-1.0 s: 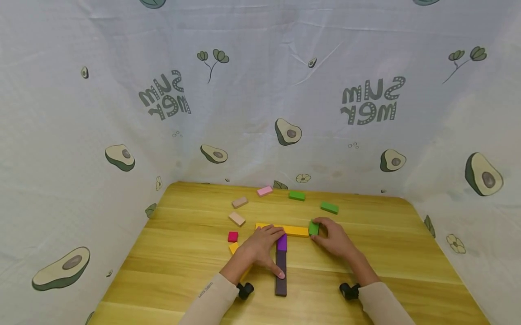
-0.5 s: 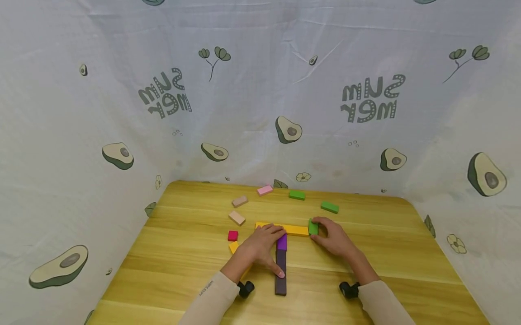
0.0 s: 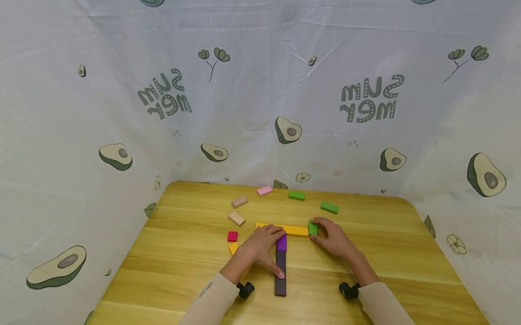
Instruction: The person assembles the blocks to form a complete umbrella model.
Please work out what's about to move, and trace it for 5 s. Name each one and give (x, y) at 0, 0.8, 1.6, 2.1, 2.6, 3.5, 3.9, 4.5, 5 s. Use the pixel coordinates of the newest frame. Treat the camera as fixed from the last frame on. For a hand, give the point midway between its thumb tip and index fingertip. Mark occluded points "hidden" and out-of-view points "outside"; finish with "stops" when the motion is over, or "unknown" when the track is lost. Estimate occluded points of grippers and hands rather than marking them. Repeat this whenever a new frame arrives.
green block: (330, 208) (330, 208) (329, 209) (329, 211) (320, 210) (306, 209) stops
right hand: (321, 230) (335, 213) (339, 212) (339, 214) (330, 213) (316, 212) stops

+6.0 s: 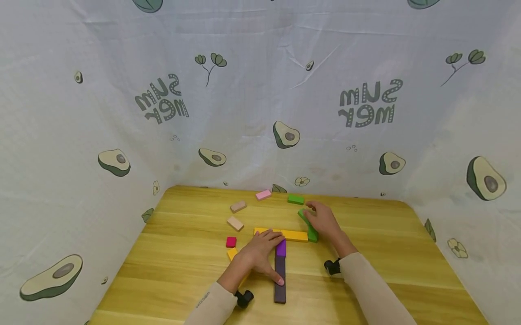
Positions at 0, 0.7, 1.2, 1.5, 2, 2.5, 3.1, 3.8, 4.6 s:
green block: (296, 200) (298, 200) (309, 205) (309, 206) (304, 203) (291, 204) stops
right hand: (315, 208) (312, 206) (323, 211) (324, 209) (317, 205) (304, 207) stops

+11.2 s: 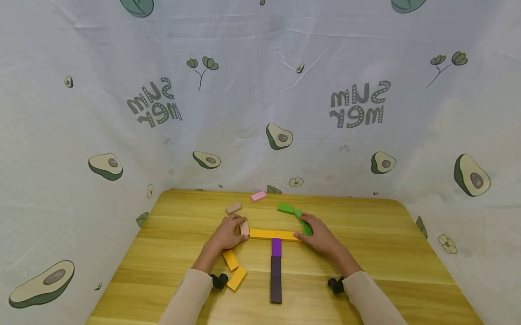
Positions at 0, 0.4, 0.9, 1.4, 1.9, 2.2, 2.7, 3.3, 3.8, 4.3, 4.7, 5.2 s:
natural wood block: (234, 209) (234, 209) (234, 209) (234, 209) (234, 209) (234, 209) (234, 209) (234, 208) (234, 208) (234, 208) (240, 208) (251, 209)
left hand: (256, 229) (257, 228) (258, 229) (258, 228) (258, 228) (256, 226) (241, 203) (242, 209) (242, 210) (242, 211) (249, 211) (260, 213)

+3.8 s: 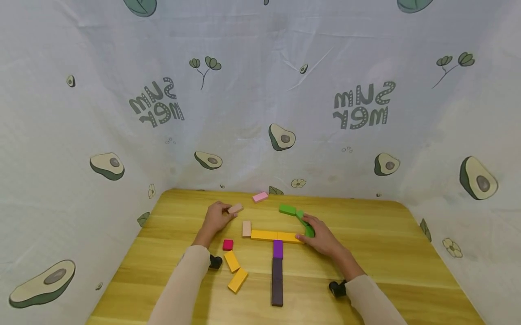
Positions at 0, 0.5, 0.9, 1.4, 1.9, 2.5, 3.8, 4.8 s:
natural wood block: (235, 209) (236, 208) (242, 209) (252, 210) (256, 213) stops
left hand: (243, 211) (244, 212) (250, 212) (261, 214) (265, 216) (264, 217) (263, 216) (263, 204)

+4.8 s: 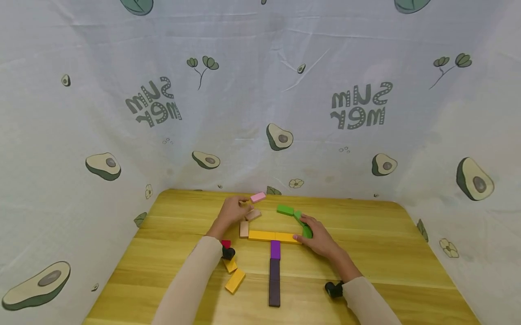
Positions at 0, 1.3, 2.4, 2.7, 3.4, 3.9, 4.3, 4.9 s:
pink block: (258, 197) (258, 199) (269, 208) stops
left hand: (260, 204) (264, 202) (275, 209) (275, 210) (274, 211) (273, 211) (269, 218) (267, 225)

